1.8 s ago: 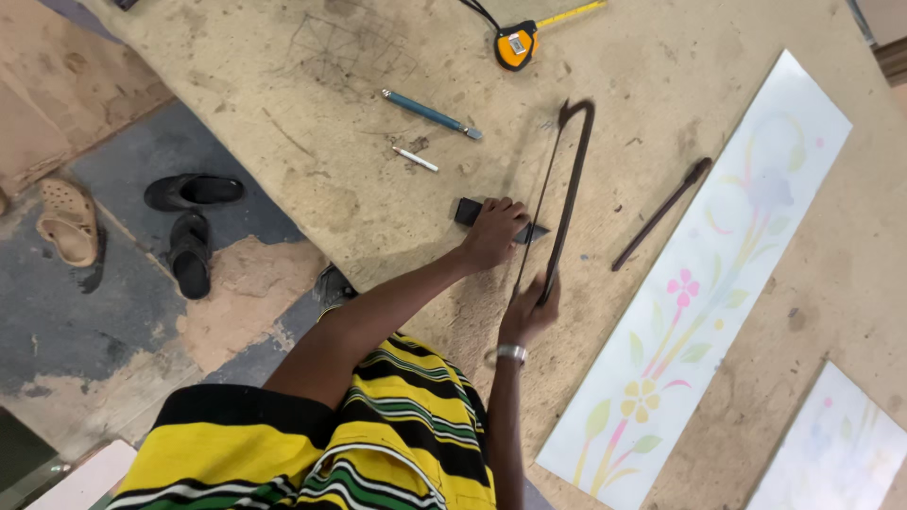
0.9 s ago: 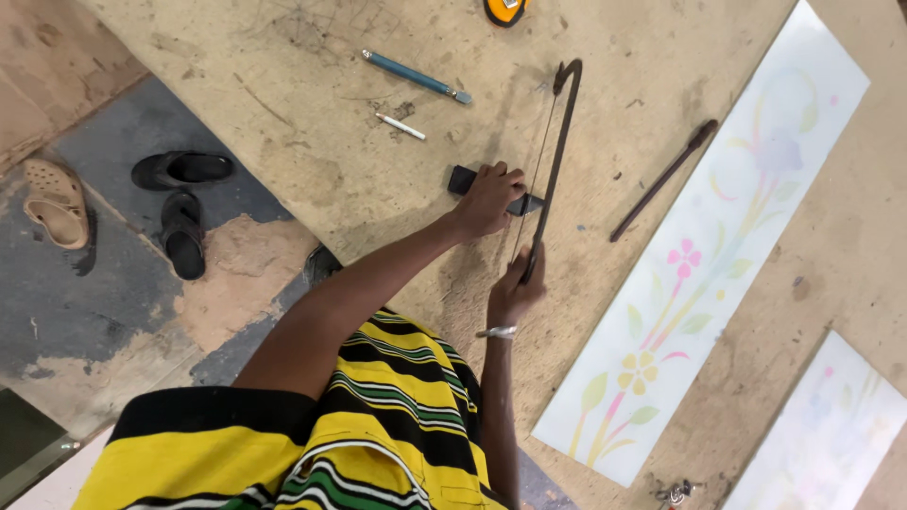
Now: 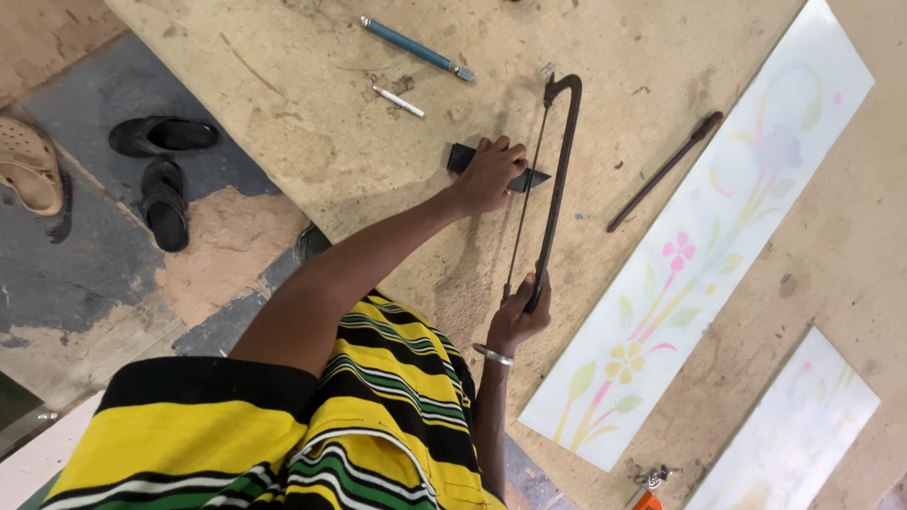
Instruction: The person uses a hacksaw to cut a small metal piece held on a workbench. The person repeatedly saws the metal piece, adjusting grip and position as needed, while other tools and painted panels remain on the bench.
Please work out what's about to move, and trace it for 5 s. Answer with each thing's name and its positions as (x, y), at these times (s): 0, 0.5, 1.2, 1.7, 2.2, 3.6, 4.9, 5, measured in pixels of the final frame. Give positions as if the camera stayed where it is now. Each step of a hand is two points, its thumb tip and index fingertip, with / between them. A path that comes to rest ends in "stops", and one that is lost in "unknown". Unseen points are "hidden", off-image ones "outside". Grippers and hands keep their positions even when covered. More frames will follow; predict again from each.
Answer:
dark metal hacksaw: (558, 190) (601, 197) (584, 224) (582, 217) (589, 212) (583, 214) (575, 152) (574, 153)
black mitred metal piece: (496, 167) (498, 172) (513, 223) (514, 238) (543, 288) (519, 231) (491, 180) (491, 181)
left hand: (506, 194)/(521, 171) (508, 193)/(520, 169) (524, 189)/(539, 179) (514, 195)/(546, 206) (549, 236)/(582, 284) (546, 273)/(560, 228) (516, 208)/(514, 173) (515, 208)/(514, 172)
right hand: (532, 276)/(538, 265) (570, 290)/(565, 281) (548, 298)/(546, 289) (543, 295)/(543, 285) (546, 304)/(546, 289) (547, 288)/(542, 276) (559, 256)/(535, 257) (559, 257)/(535, 258)

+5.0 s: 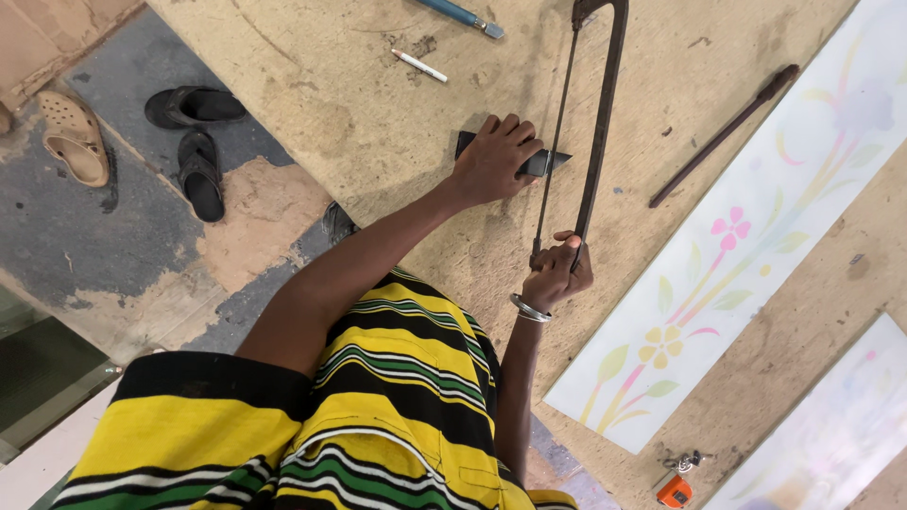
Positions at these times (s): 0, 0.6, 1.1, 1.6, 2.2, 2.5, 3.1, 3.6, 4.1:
dark metal hacksaw: (602, 125) (592, 135) (579, 152) (588, 130) (592, 87) (581, 171) (573, 170) (573, 196) (595, 218)
left hand: (535, 184)/(534, 145) (534, 183)/(533, 145) (517, 172)/(532, 149) (523, 176)/(534, 152) (524, 179)/(528, 151) (523, 176)/(531, 153) (527, 167)/(534, 145) (523, 162)/(527, 145) (521, 163)/(530, 143)
right hand: (580, 240)/(554, 240) (570, 247)/(546, 248) (555, 264)/(534, 273) (551, 245)/(533, 257) (558, 191)/(540, 204) (540, 279)/(523, 291) (548, 283)/(532, 293) (552, 304)/(534, 315) (575, 338)/(552, 355)

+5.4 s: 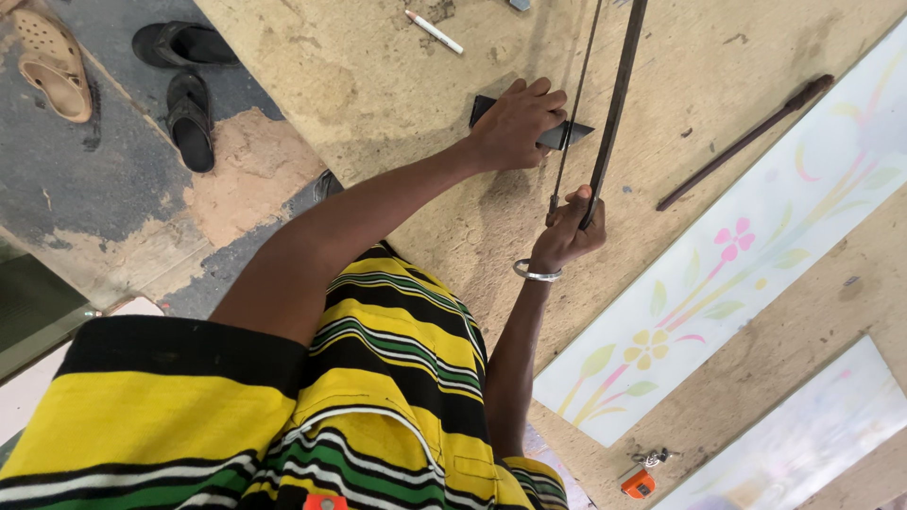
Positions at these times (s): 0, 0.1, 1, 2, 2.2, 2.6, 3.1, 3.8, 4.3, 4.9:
dark metal hacksaw: (621, 85) (620, 87) (599, 127) (588, 228) (595, 229) (640, 218) (647, 107) (616, 121) (621, 137) (622, 139)
left hand: (535, 147)/(553, 125) (537, 148)/(554, 126) (548, 160)/(555, 125) (547, 158)/(554, 136) (546, 158)/(551, 138) (544, 157)/(558, 128) (561, 152)/(566, 116) (558, 155)/(563, 112) (552, 155)/(554, 120) (552, 143)/(555, 116)
right hand: (588, 193)/(568, 199) (587, 192)/(567, 200) (560, 221)/(547, 227) (566, 337)/(545, 347) (565, 336)/(542, 346) (597, 355)/(565, 357) (614, 218)/(587, 230) (581, 234)/(561, 248) (579, 255)/(556, 275) (585, 252)/(566, 266)

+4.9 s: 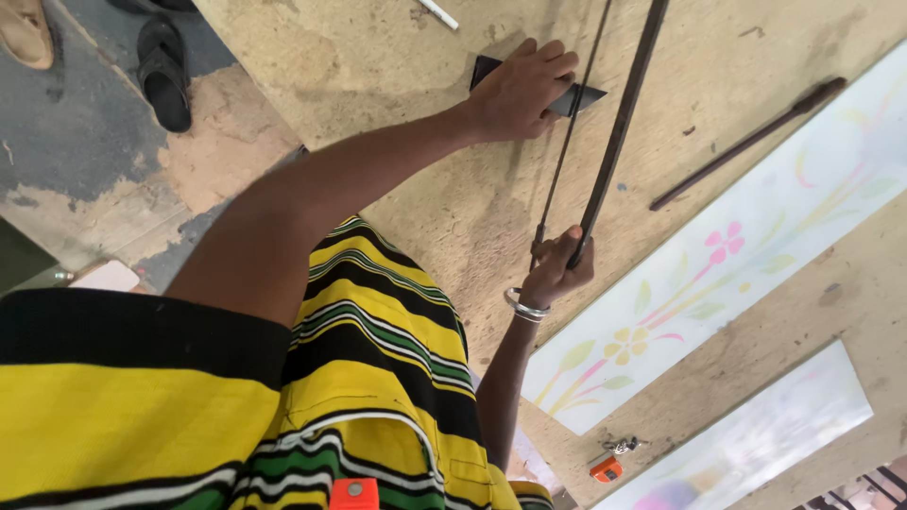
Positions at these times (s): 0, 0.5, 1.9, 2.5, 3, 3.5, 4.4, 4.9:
dark metal hacksaw: (624, 116) (610, 112) (624, 127) (628, 123) (653, 150) (646, 108) (635, 131) (637, 131)
left hand: (550, 117)/(555, 88) (551, 114)/(558, 81) (558, 132)/(566, 85) (562, 131)/(561, 100) (561, 130)/(569, 90) (559, 126)/(567, 85) (564, 128)/(556, 88) (575, 120)/(554, 99)
right hand: (576, 234)/(556, 248) (557, 233)/(552, 228) (550, 230)/(532, 233) (545, 224)/(527, 232) (549, 236)/(530, 242) (555, 210)/(535, 219) (541, 231)/(521, 240) (541, 232)/(522, 242)

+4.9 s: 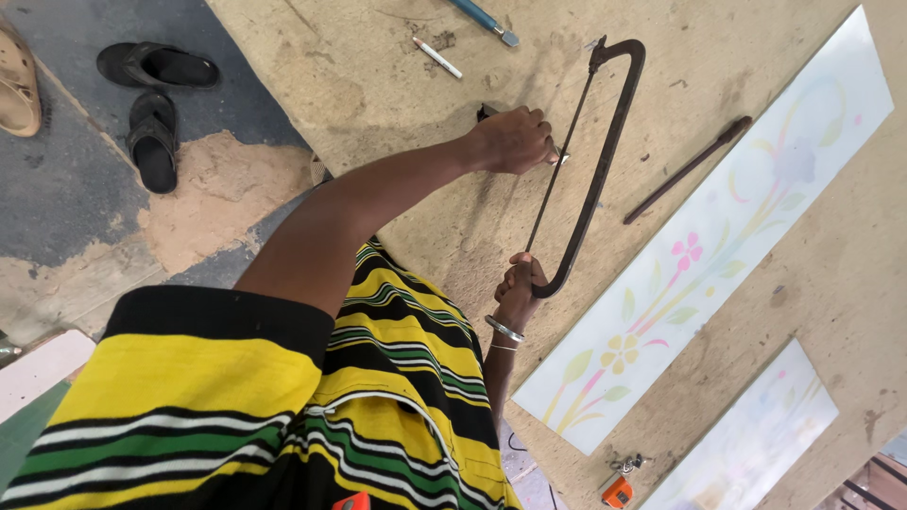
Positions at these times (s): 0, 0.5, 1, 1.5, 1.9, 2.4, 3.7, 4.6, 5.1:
dark metal hacksaw: (604, 167) (600, 164) (598, 176) (597, 155) (708, 197) (657, 215) (627, 208) (628, 206) (616, 195)
black mitred metal piece: (522, 136) (519, 135) (518, 138) (513, 151) (520, 165) (516, 184) (548, 204) (538, 179) (542, 171)
left hand: (551, 160)/(532, 143) (538, 147)/(536, 137) (538, 147)/(536, 139) (529, 166)/(531, 155) (529, 192)/(524, 162) (516, 216)/(529, 166) (592, 364)/(567, 349) (535, 200)/(550, 170) (543, 197)/(552, 163)
right hand: (528, 254)/(511, 264) (531, 251)/(514, 260) (533, 265)/(517, 276) (531, 252)/(516, 259) (594, 273)/(571, 277) (565, 285)/(545, 287) (544, 270)/(528, 272) (553, 279)/(535, 281) (544, 273)/(524, 276)

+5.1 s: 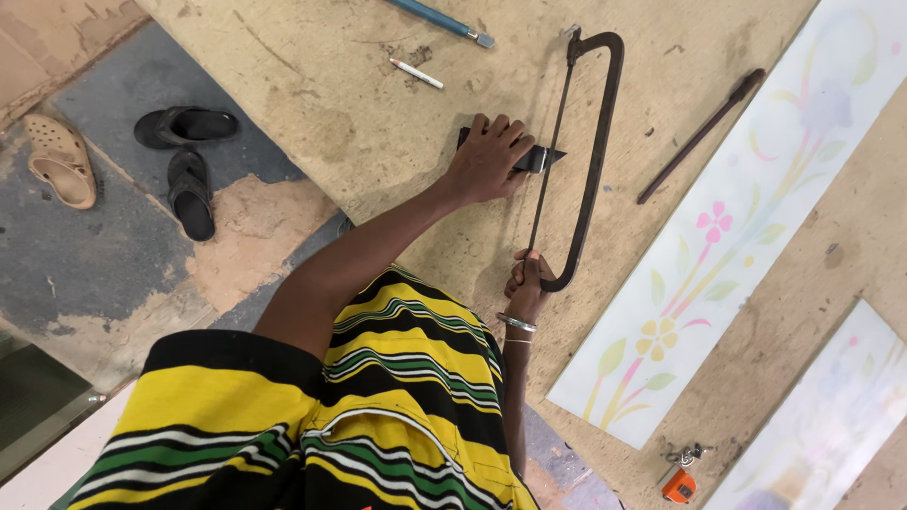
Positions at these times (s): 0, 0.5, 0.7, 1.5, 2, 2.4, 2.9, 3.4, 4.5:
dark metal hacksaw: (597, 160) (587, 162) (575, 161) (566, 184) (580, 162) (573, 163) (573, 161) (564, 221) (557, 206)
black mitred metal piece: (509, 150) (505, 154) (502, 148) (504, 150) (509, 131) (511, 134) (509, 135) (513, 133) (506, 124)
left hand: (523, 177)/(526, 140) (527, 180)/(524, 143) (526, 178)/(525, 140) (525, 182)/(522, 153) (532, 166)/(530, 133) (532, 167)/(528, 134) (529, 167)/(528, 135) (532, 168)/(534, 137) (525, 153)/(532, 119)
right hand: (537, 253)/(518, 260) (533, 256)/(513, 264) (525, 257)/(506, 266) (515, 274)/(499, 284) (530, 255)/(511, 266) (519, 261)/(502, 271) (522, 256)/(506, 270) (511, 320)/(496, 330) (512, 295)/(498, 303)

